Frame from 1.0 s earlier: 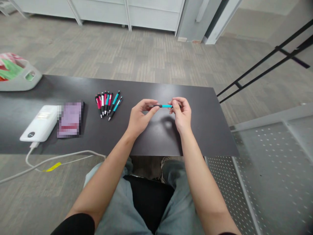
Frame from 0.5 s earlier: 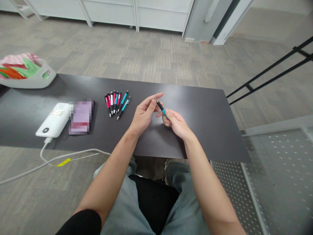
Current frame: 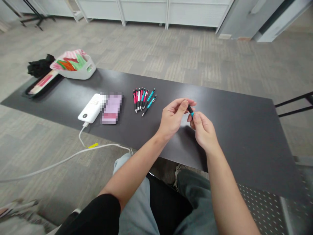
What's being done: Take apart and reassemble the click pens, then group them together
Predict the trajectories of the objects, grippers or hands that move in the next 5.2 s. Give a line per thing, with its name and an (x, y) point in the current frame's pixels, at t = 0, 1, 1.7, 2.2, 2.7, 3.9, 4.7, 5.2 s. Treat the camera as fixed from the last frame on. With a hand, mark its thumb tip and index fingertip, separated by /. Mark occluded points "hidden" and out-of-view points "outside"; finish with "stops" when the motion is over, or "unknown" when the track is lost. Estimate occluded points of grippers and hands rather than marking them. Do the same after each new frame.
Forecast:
teal pen barrel with black clip: (193, 115) (195, 119) (211, 120) (208, 115) (204, 115) (192, 114) (195, 119) (195, 119)
black pen grip section: (190, 109) (185, 113) (204, 117) (202, 111) (200, 109) (185, 109) (186, 114) (186, 114)
left hand: (189, 101)/(193, 103) (184, 106)/(181, 111) (179, 115)/(180, 113) (175, 117)/(180, 116) (177, 116)/(178, 107) (194, 111)/(186, 109) (194, 111)/(182, 112) (191, 108)/(180, 110)
right hand: (193, 114)/(189, 122) (188, 119)/(189, 115) (201, 119)/(201, 115) (210, 116)/(206, 115) (204, 116)/(199, 116) (191, 117)/(187, 118) (188, 119)/(187, 117) (188, 119)/(187, 116)

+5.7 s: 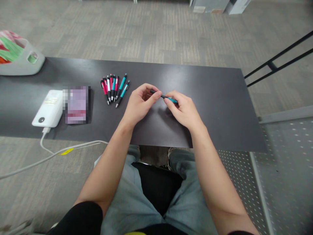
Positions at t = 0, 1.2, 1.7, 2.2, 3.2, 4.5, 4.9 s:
teal pen barrel with black clip: (172, 101) (179, 98) (184, 97) (182, 97) (180, 102) (187, 100) (186, 101)
black pen grip section: (157, 94) (159, 91) (155, 99) (154, 103) (153, 99) stops
thin white ink refill: hidden (167, 94) (173, 92) (171, 92) (170, 99) (175, 97) (174, 98)
left hand: (165, 94)/(159, 93) (158, 89)/(154, 89) (154, 101)/(153, 100) (161, 110)/(155, 99) (164, 99)/(164, 99) (159, 101)/(164, 98) (158, 101)/(163, 97)
right hand: (164, 101)/(163, 100) (172, 97)/(169, 99) (177, 96)/(175, 97) (175, 95)/(174, 97) (172, 102)/(169, 103) (179, 99)/(177, 101) (178, 101)/(175, 101)

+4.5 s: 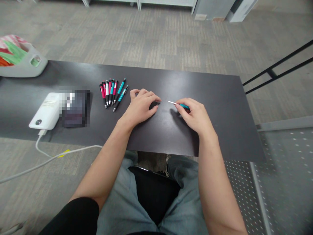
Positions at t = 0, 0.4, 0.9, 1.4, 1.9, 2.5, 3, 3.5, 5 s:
teal pen barrel with black clip: (184, 106) (183, 107) (179, 107) (187, 104) (173, 109) (180, 105) (176, 105) (174, 102) (167, 107)
thin white ink refill: (173, 102) (171, 104) (166, 105) (159, 101) (159, 104) stops
left hand: (156, 106)/(161, 103) (155, 106)/(160, 103) (162, 106)/(160, 106) (150, 102)/(149, 106) (156, 114)/(154, 118) (156, 113)/(153, 118) (141, 100)/(139, 104) (143, 100)/(143, 100) (147, 98)/(144, 86)
right hand: (176, 106)/(174, 107) (175, 107)/(172, 107) (171, 107)/(167, 108) (180, 104)/(177, 102) (168, 109)/(164, 107) (177, 106)/(175, 98) (170, 105)/(170, 104) (167, 102)/(168, 103) (176, 108)/(166, 104)

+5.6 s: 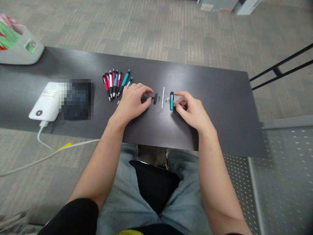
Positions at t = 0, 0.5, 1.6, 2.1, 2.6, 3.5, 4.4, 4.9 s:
teal pen barrel with black clip: (172, 101) (172, 101) (172, 101) (172, 98) (177, 106) (177, 98) (185, 94) (193, 92)
thin white ink refill: (163, 98) (163, 98) (163, 98) (163, 98) (163, 98) (163, 98) (164, 96) (170, 105)
left hand: (149, 98)/(153, 95) (151, 98)/(156, 93) (165, 101)/(167, 96) (166, 99)/(168, 99) (161, 94)/(166, 93) (169, 97)/(170, 92) (166, 104)/(161, 102) (160, 107)/(159, 110)

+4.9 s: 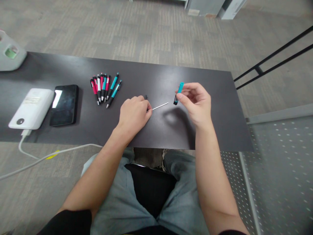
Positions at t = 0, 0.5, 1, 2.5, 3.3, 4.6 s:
teal pen barrel with black clip: (179, 93) (186, 91) (185, 92) (160, 101) (161, 100) (164, 101)
thin white ink refill: (159, 106) (162, 108) (162, 91) (154, 90) (158, 92) (162, 90)
left hand: (150, 109)/(149, 111) (154, 109)/(153, 107) (151, 97)/(151, 97) (158, 92)/(151, 89) (161, 96)/(157, 93) (148, 101)/(148, 97)
right hand: (177, 96)/(181, 89) (185, 94)/(188, 88) (183, 97)/(185, 91) (161, 109)/(160, 101) (160, 109)/(160, 99) (162, 106)/(163, 97)

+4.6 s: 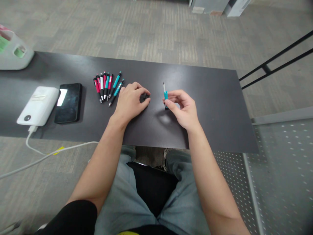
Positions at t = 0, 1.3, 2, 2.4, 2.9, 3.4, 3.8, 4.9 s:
black pen grip section: (143, 98) (143, 98) (143, 98) (143, 98) (148, 89) (142, 86) (146, 90) (153, 94)
thin white ink refill: (164, 88) (157, 93) (158, 93) (163, 90) (164, 89) (160, 93) (158, 94) hidden
small pen spring: hidden (153, 88) (157, 91) (162, 87) (163, 86) (158, 91) hidden hidden
left hand: (150, 100)/(151, 96) (154, 85)/(151, 82) (163, 96)/(159, 86) (151, 102)/(149, 88) (153, 98)/(154, 85) (143, 83)/(141, 82) (148, 87)/(145, 85) (155, 94)/(150, 91)

